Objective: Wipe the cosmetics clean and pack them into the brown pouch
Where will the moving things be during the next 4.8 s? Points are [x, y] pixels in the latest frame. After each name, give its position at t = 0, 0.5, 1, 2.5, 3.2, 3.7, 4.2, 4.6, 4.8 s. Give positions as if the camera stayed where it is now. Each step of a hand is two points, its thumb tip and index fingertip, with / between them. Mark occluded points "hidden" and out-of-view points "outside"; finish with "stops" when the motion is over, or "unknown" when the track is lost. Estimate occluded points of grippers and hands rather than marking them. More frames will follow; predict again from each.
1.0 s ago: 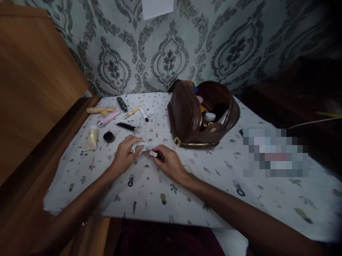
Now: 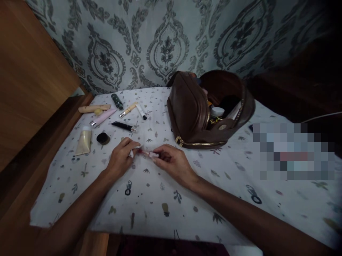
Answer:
white wipe: [132, 153] [142, 165] [140, 165] [135, 162] [146, 151] [135, 161] [136, 160] [150, 160] [145, 156]
left hand: [134, 148]/[141, 146] [145, 159]/[155, 151] [142, 159]/[152, 154] [137, 157]/[144, 156] [140, 158]/[151, 153] [134, 158]/[142, 156] [134, 157]/[141, 155] [144, 164]/[157, 161] [139, 161]/[149, 159]
right hand: [153, 158]/[152, 154] [156, 159]/[154, 149] [156, 159]/[155, 153] [155, 157]/[153, 152] [155, 159]/[151, 144] [155, 158]/[153, 151] [153, 155]/[152, 154] [155, 162]/[149, 149] [154, 160]/[151, 151]

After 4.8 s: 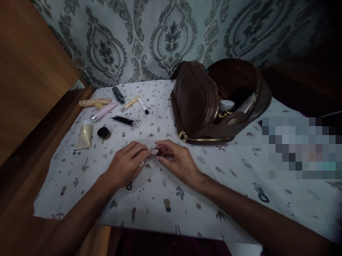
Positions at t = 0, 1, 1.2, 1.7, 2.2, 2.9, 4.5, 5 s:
pink lip gloss tube: [154, 151] [148, 153] [150, 152] [150, 147] [150, 149] [158, 149] [332, 104] [271, 89]
white wipe: [148, 151] [135, 152] [138, 155] [125, 146] [128, 147] [139, 150] hidden hidden
left hand: [141, 156]/[151, 154] [133, 151]/[140, 148] [138, 152]/[146, 149] [133, 143]/[137, 141] [137, 146]/[136, 143] [146, 149]/[148, 148] [212, 122]/[222, 118] [212, 129]/[222, 124]
right hand: [157, 156]/[153, 146] [156, 157]/[152, 149] [158, 158]/[150, 156] [157, 151]/[159, 146] [158, 149]/[158, 147] [156, 156]/[155, 149] outside [291, 82]/[313, 54]

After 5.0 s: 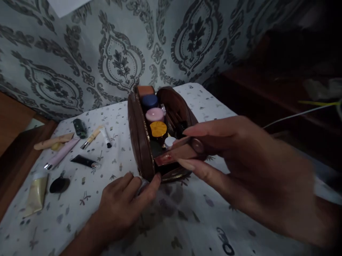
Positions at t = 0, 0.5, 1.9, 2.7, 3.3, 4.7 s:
pink lip gloss tube: [179, 151] [167, 158] [160, 162] stops
white wipe: hidden hidden hidden [137, 195] [141, 196] [129, 216]
left hand: [145, 189]/[159, 175] [141, 187]/[156, 177] [140, 191]/[156, 179] [142, 187]/[143, 182] [143, 189]/[146, 183] [136, 208]/[140, 195]
right hand: [182, 158]/[187, 133] [164, 162]/[166, 153] [161, 167]/[157, 164] [176, 173]/[166, 167] [183, 161]/[176, 144] [155, 140]/[154, 136]

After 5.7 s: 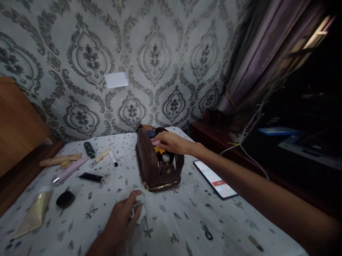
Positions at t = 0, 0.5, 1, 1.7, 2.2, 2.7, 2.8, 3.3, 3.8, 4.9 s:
white wipe: [138, 208] [121, 194] [106, 194] [86, 193] [81, 207] [86, 204] [86, 205] [90, 214] hidden hidden
slim yellow tube with metallic cap: [99, 159] [99, 159] [100, 157] [99, 182] [97, 193] [100, 191] [100, 191] [105, 205] [95, 210] [107, 208]
left hand: [139, 204]/[142, 195] [126, 188]/[128, 184] [96, 161]/[94, 158] [86, 195]/[86, 195] [80, 206]/[84, 205] [86, 202]/[88, 197] [86, 202]/[88, 196] [93, 212]/[97, 206] [118, 205]/[118, 204] [89, 190]/[94, 183]
right hand: [156, 145]/[152, 144] [135, 212]/[131, 216] [108, 209]/[108, 211] [109, 207]/[111, 204] [110, 210]/[110, 208] [115, 209]/[110, 209] [116, 209]/[111, 209] [119, 205]/[110, 200] [123, 206]/[114, 194] [120, 206]/[115, 206]

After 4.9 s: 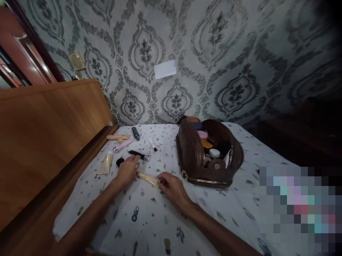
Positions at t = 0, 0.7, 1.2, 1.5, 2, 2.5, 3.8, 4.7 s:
white wipe: hidden hidden hidden hidden hidden hidden [160, 200] [132, 171]
slim yellow tube with metallic cap: [150, 180] [151, 179] [152, 177] [151, 177] [150, 176] [145, 176] [150, 160] [150, 160]
black tube with silver cap: [138, 154] [144, 154] [144, 150] stops
dark green bottle: [136, 133] [136, 133] [136, 133] [136, 133] [138, 132] hidden [145, 185] [150, 183]
left hand: [137, 162]/[141, 159] [140, 159]/[145, 157] [132, 136]/[133, 138] [136, 129]/[131, 132] [143, 126]/[141, 127] unknown
right hand: [161, 183]/[156, 181] [158, 184]/[155, 180] [162, 182]/[157, 180] [163, 181]/[158, 181] [162, 181]/[158, 181] [151, 186]/[149, 182] [156, 198]/[155, 174] [162, 193]/[160, 187]

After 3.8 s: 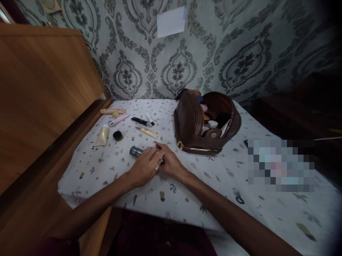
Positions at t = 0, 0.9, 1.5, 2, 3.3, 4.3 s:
white wipe: [159, 164] [130, 142] [140, 144] [153, 146] hidden [148, 141]
dark green bottle: [143, 154] [148, 152] [153, 150] [153, 150] [157, 151] [157, 146]
left hand: [158, 158]/[164, 152] [134, 138]/[134, 141] [140, 142]/[140, 144] [152, 144]/[155, 142] [156, 144]/[155, 144] [149, 138]/[149, 139]
right hand: [154, 163]/[153, 144] [159, 159]/[158, 154] [159, 155]/[157, 152] [160, 157]/[158, 150] [159, 154]/[159, 153] [159, 152]/[160, 149]

